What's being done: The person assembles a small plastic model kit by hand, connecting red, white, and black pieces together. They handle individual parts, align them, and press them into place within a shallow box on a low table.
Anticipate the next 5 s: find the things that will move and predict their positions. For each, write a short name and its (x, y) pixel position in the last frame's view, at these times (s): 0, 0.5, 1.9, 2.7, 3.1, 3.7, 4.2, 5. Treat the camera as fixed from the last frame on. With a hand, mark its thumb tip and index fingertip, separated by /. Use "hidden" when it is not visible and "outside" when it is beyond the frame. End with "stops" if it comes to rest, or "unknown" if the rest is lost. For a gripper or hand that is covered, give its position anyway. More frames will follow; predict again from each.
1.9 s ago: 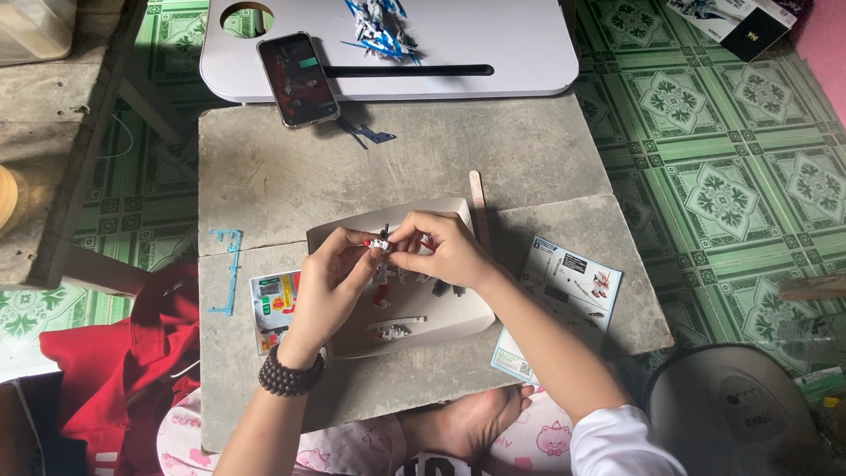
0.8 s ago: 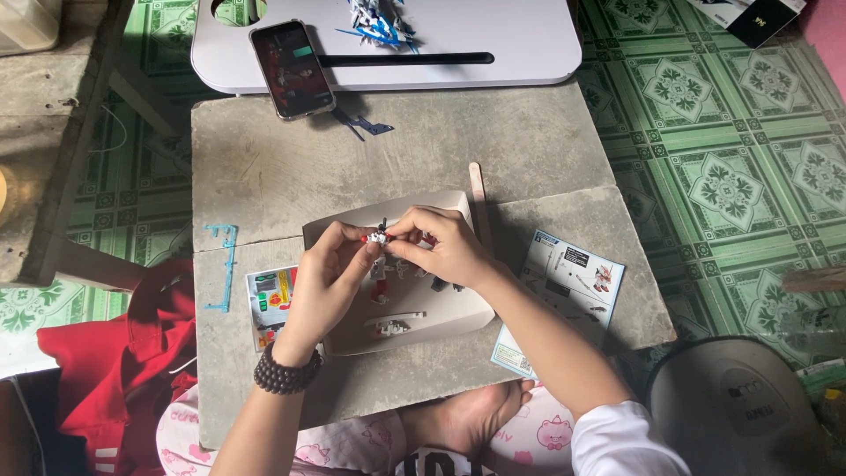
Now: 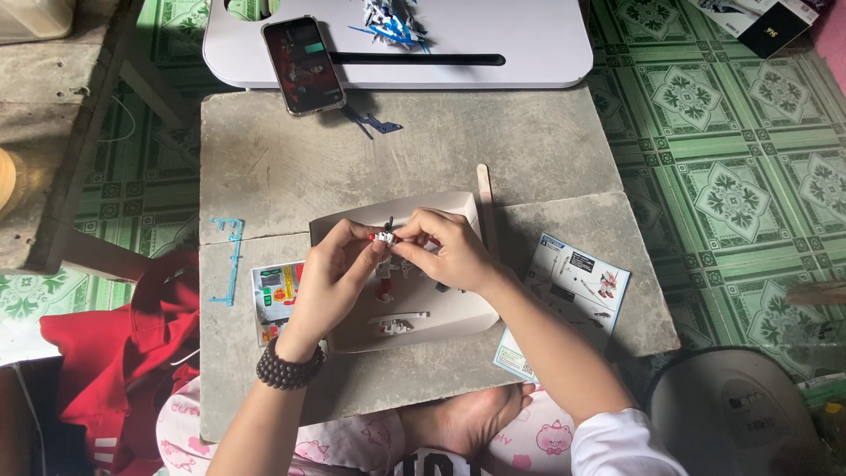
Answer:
right hand: (396, 244)/(397, 238) (396, 242)/(398, 239) (396, 236)/(384, 221) (403, 234)/(391, 231) (395, 235)/(385, 225) (395, 236)/(389, 229) (391, 232)/(385, 216) (390, 231)/(390, 229)

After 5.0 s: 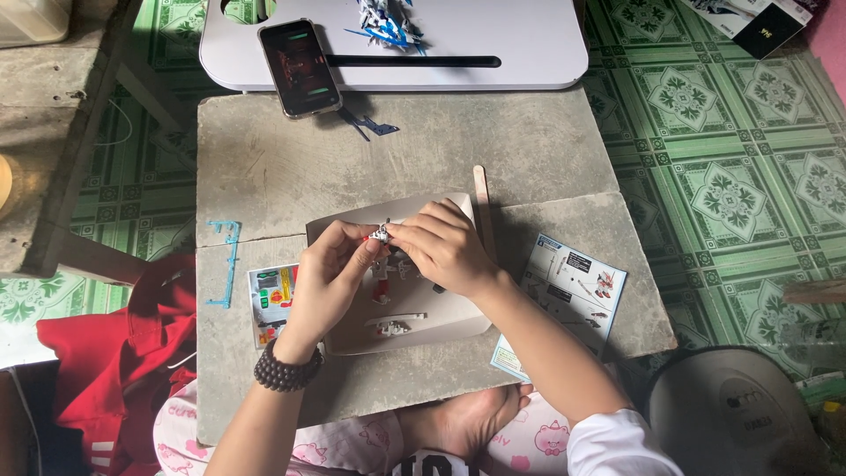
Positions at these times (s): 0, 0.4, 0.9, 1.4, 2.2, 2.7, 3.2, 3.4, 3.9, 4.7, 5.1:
small gray and white model part: (391, 328) (391, 328) (391, 328) (397, 314) (405, 295) (407, 298) (407, 298) (407, 298) (407, 298) (407, 298) hidden
blocky white model part with red end: (379, 272) (379, 272) (379, 272) (379, 272) (379, 272) (387, 265) (373, 261) (368, 260) stops
left hand: (379, 241)/(381, 235) (378, 239)/(381, 230) (368, 256)/(384, 243) (390, 317)/(401, 329) (382, 301)/(391, 298) (383, 295)/(386, 292) (374, 283)/(385, 269) (369, 293)/(377, 279) (374, 326)/(375, 316) (399, 308)/(399, 296) (372, 248)/(368, 229)
right hand: (388, 232)/(387, 230) (385, 240)/(378, 222) (404, 224)/(413, 236) (424, 199)/(435, 225) (441, 188)/(425, 211) (446, 182)/(428, 210) (456, 176)/(439, 205) (454, 176)/(437, 205) (456, 178)/(439, 206) (450, 179)/(435, 207) (456, 187)/(457, 202)

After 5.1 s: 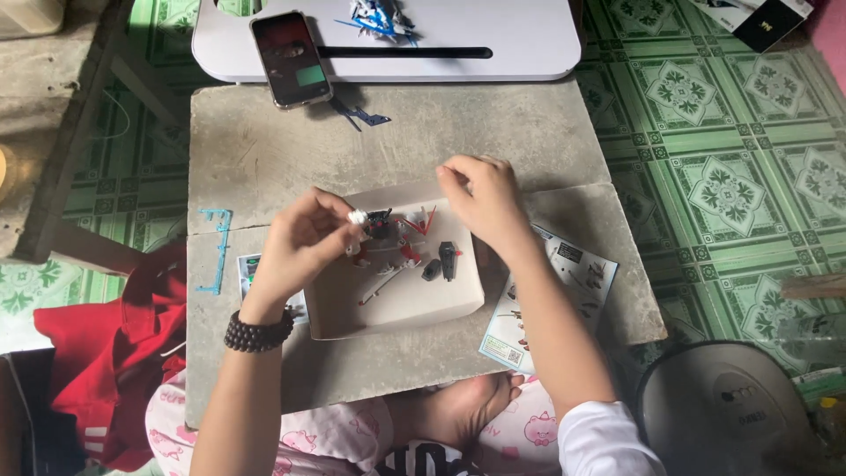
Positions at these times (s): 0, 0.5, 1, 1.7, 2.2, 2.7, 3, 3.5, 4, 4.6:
small white and red model assembly: (357, 217) (292, 186) (307, 193) (315, 196) (318, 197) (327, 207) (352, 225) (361, 229) (358, 227) (365, 237)
tiny red plastic piece: (459, 251) hidden hidden hidden hidden hidden (367, 219) (373, 223) (377, 220) (379, 235)
left hand: (356, 235)/(352, 215) (290, 197)/(295, 181) (305, 203)/(313, 189) (314, 207)/(321, 194) (316, 210)/(324, 195) (327, 218)/(336, 204) (342, 235)/(354, 220) (356, 241)/(361, 225) (355, 240)/(359, 225) (358, 246)/(366, 232)
right hand: (441, 174)/(442, 189) (468, 243)/(464, 249) (462, 266)/(454, 273) (464, 272)/(459, 278) (463, 262)/(460, 263) (417, 257)/(424, 258) (366, 221)/(366, 220) (376, 219)/(376, 218) (382, 214)/(377, 208) (373, 240)/(382, 234)

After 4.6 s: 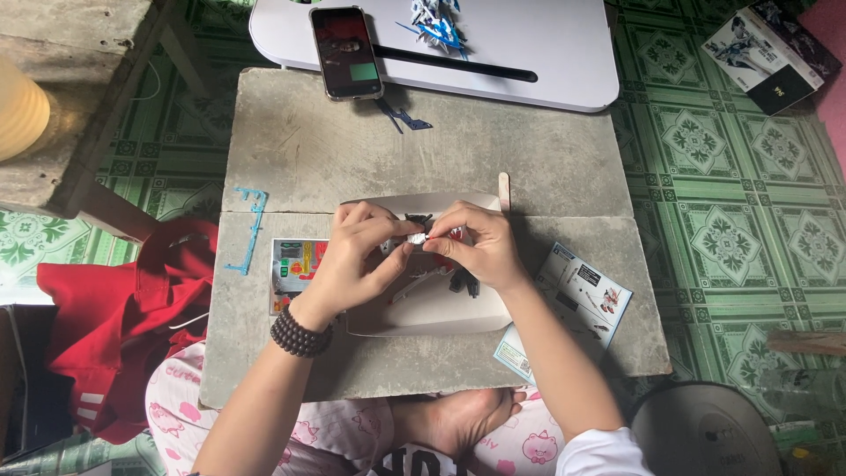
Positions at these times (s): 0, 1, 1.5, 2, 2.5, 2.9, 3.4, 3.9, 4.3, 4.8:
tiny red plastic piece: (428, 238) hidden hidden (422, 233) (426, 231) (422, 236) (420, 228) (418, 221) (423, 221) (429, 221)
left hand: (412, 247)/(419, 233) (409, 238)/(410, 231) (409, 240)/(413, 231) (411, 236)/(412, 228) (410, 234)/(411, 227) (411, 236)/(410, 230) (408, 238)/(404, 233) (407, 229)/(408, 222) (403, 230)/(407, 222) (410, 233)/(411, 219)
right hand: (422, 242)/(432, 238) (420, 237)/(423, 239) (421, 239)/(423, 241) (416, 241)/(417, 234) (428, 230)/(423, 241) (426, 233)/(427, 250) (427, 235)/(420, 249) (433, 220)/(418, 223) (423, 227)/(415, 216) (420, 228)/(415, 216)

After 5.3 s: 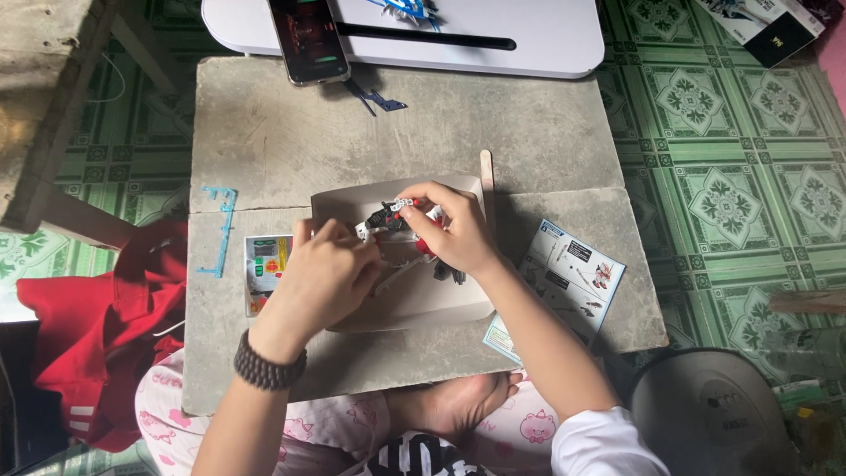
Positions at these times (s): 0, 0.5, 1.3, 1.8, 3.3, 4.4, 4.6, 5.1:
small white and red model assembly: (402, 205) (407, 202) (406, 217) (404, 217) (398, 213) (398, 205) (396, 205) (385, 208)
tiny red plastic piece: (416, 202) (420, 203) (420, 217) (419, 216) (411, 214) (408, 197) (406, 197) (387, 203)
left hand: (371, 272)/(373, 265) (379, 288)/(380, 280) (379, 222)/(374, 215) (386, 221)/(385, 213) (388, 218)/(402, 203) (388, 215)/(392, 201) stops

